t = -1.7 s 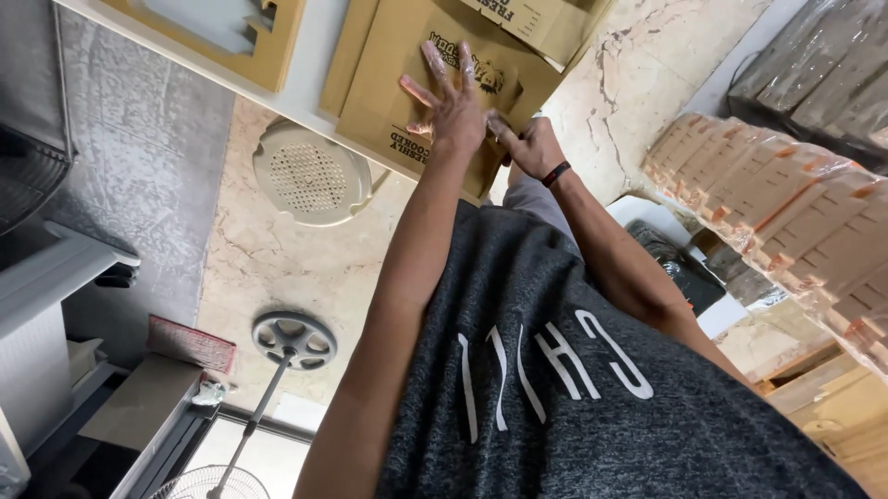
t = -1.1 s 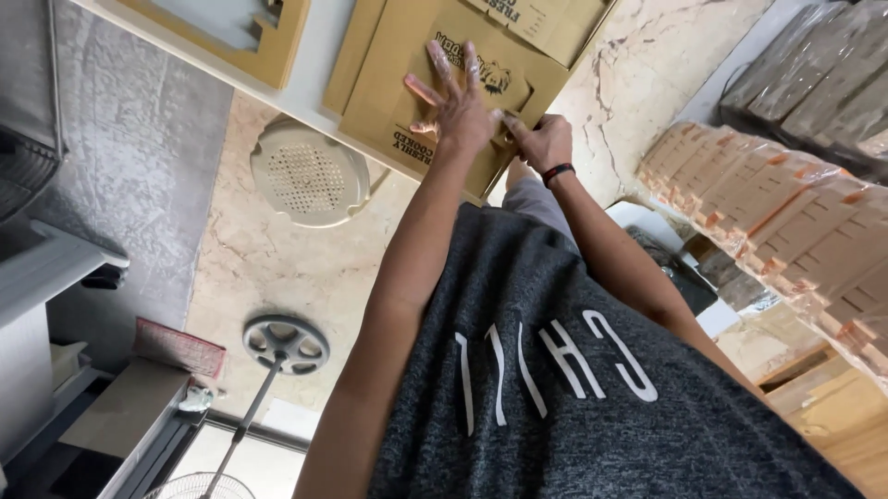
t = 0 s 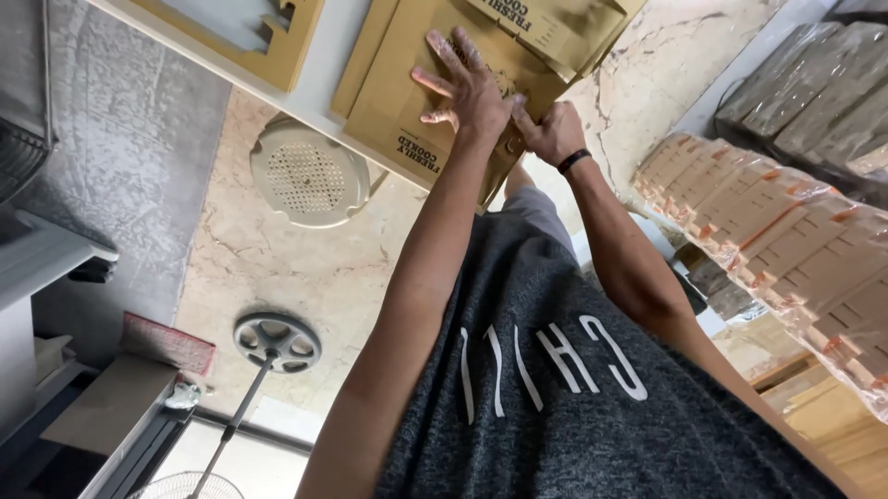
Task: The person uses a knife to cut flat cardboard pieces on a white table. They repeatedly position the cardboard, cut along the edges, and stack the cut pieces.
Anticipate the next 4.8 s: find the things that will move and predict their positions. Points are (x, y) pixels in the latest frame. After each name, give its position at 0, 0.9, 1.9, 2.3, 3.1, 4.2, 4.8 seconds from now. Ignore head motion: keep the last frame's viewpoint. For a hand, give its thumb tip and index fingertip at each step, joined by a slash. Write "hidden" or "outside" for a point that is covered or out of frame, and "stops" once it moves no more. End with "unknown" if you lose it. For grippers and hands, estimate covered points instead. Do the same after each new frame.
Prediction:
die-cut cardboard sheet with two-window border: (479, 62) (481, 56) (484, 74) (476, 68) (485, 63) (500, 43) (502, 58)
left hand: (517, 92)/(451, 25) (488, 94)/(451, 21) (459, 114)/(472, 40) (466, 140)/(463, 72) (462, 129)/(460, 70) (439, 62)/(390, 10) (440, 127)/(415, 112)
right hand: (514, 98)/(535, 130) (512, 95)/(526, 129) (498, 124)/(515, 150) (499, 120)/(517, 145) (497, 127)/(507, 154) (527, 139)/(525, 137) (592, 146)/(580, 139)

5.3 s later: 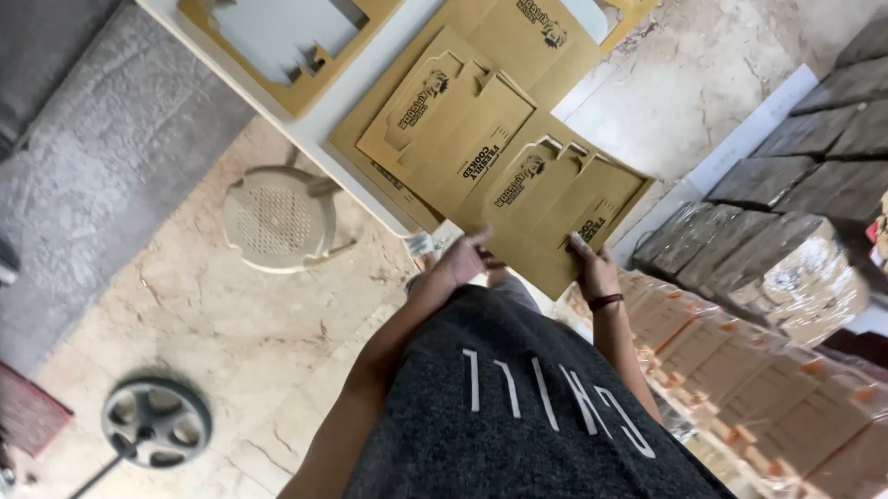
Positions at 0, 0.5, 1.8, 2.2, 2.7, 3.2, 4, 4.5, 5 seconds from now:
die-cut cardboard sheet with two-window border: (502, 164) (541, 164) (455, 106) (463, 107) (471, 101) (480, 106) (483, 119) (495, 104) (483, 96)
left hand: (489, 225)/(491, 226) (485, 217)/(482, 212) (541, 80)/(541, 11) (546, 87)/(546, 23) (563, 66)/(550, 14) (576, 78)/(542, 18) (519, 102)/(558, 50) (529, 101)/(561, 46) (513, 90)/(570, 67)
right hand: (575, 234)/(580, 229) (654, 171)/(654, 153) (540, 15)/(564, 20) (549, 12)/(562, 21) (580, 34)/(614, 44) (594, 81)/(623, 86) (551, 118)/(552, 136) (556, 95)/(551, 122) (544, 93)/(550, 124)

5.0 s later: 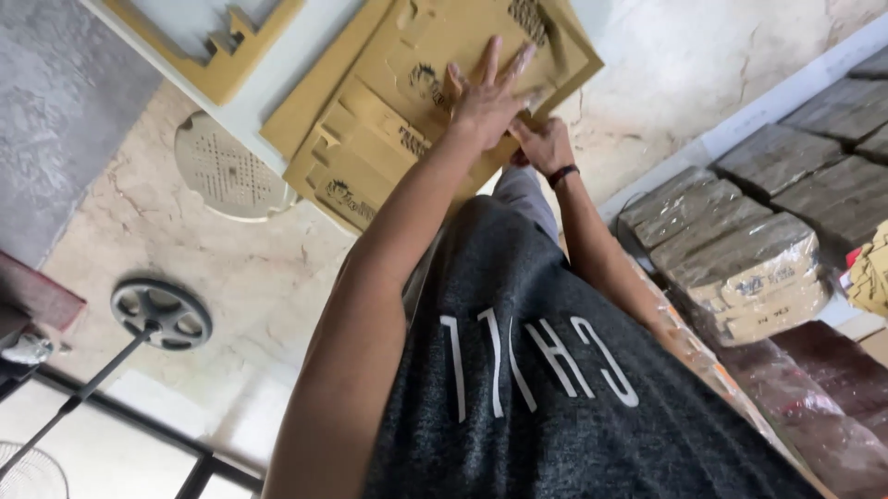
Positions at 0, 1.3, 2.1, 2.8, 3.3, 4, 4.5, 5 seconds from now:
die-cut cardboard sheet with two-window border: (437, 111) (439, 118) (427, 102) (428, 95) (421, 98) (408, 101) (430, 101) (428, 91)
printed cardboard box blank: hidden hidden hidden hidden (479, 47) (461, 67) (561, 1) outside
left hand: (471, 113)/(545, 86) (447, 105)/(523, 72) (422, 97)/(498, 63) (507, 105)/(499, 51) (589, 117)/(564, 121) (555, 166)/(545, 147) (570, 156)/(550, 115) outside
right hand: (511, 113)/(514, 149) (496, 128)/(500, 133) (468, 158)/(475, 149) (590, 52)/(592, 53) (601, 44)/(602, 25) (539, 109)/(542, 108) (632, 40)/(645, 19) outside

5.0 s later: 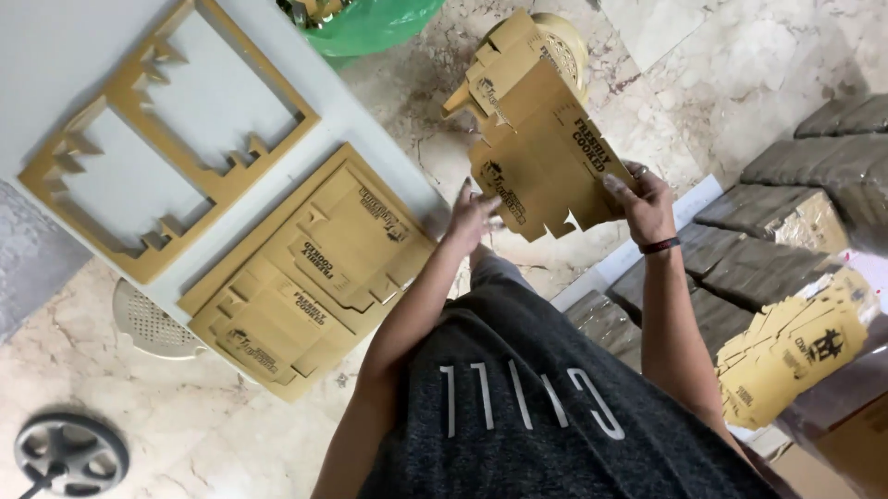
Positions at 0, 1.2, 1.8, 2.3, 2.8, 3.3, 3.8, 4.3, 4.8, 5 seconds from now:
die-cut cardboard sheet with two-window border: (316, 277) (316, 277) (316, 277) (316, 277) (323, 288) (315, 295) (332, 300) (329, 307) (323, 319) (320, 327)
printed cardboard box blank: (548, 155) (525, 88) stops
printed cardboard box blank: hidden hidden hidden hidden hidden (264, 325) (280, 327) (280, 332) (276, 335) (271, 338)
left hand: (499, 194)/(462, 177) (518, 234)/(505, 217) (449, 307)/(440, 304) (269, 420)/(294, 409) (272, 407)/(262, 400) (297, 337)/(267, 300) (286, 356)/(291, 319) (289, 360)/(307, 327) (273, 359)/(308, 330) (274, 369)/(293, 332)
right hand: (601, 174)/(609, 157) (483, 160)/(492, 151) (477, 158)/(483, 161) (435, 276)/(440, 272) (344, 326)/(346, 327) (337, 356)/(325, 348) (318, 356)/(329, 364) (315, 369)/(326, 386) (295, 382)/(314, 397) (291, 384)/(299, 400)

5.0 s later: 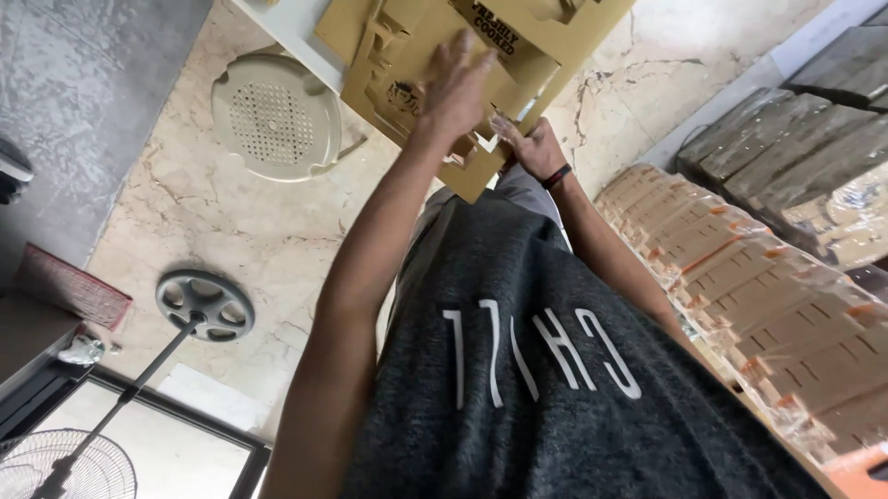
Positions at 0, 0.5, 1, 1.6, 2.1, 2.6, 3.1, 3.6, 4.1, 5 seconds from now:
die-cut cardboard sheet with two-window border: (527, 35) outside outside outside outside outside outside outside outside outside
left hand: (470, 99)/(494, 41) (473, 149)/(466, 91) (409, 130)/(417, 76) outside outside outside outside outside outside (389, 73)/(322, 68)
right hand: (494, 121)/(504, 144) (510, 130)/(515, 129) outside outside outside outside outside outside outside outside

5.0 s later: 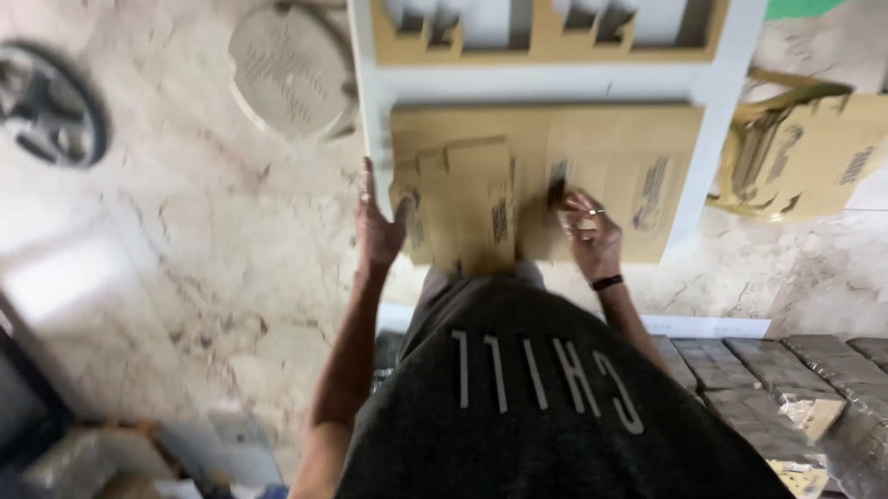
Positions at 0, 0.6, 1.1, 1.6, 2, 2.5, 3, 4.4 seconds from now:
printed cardboard box blank: (455, 208) (453, 215) (633, 227) (827, 211) (833, 153) (833, 153) (841, 151) (823, 152)
left hand: (407, 195)/(364, 153) (408, 262)/(396, 238) (583, 265)/(578, 248) (642, 317)/(645, 277) (541, 308)/(529, 277) (537, 306)/(530, 288) (531, 313)/(526, 299) (459, 271)/(419, 261)
right hand: (562, 211)/(579, 188) (498, 262)/(505, 244) (703, 342)/(692, 343) (886, 286)/(884, 289) (879, 247)/(833, 249) (728, 197)/(725, 196) (766, 187)/(762, 191) (850, 182)/(883, 190)

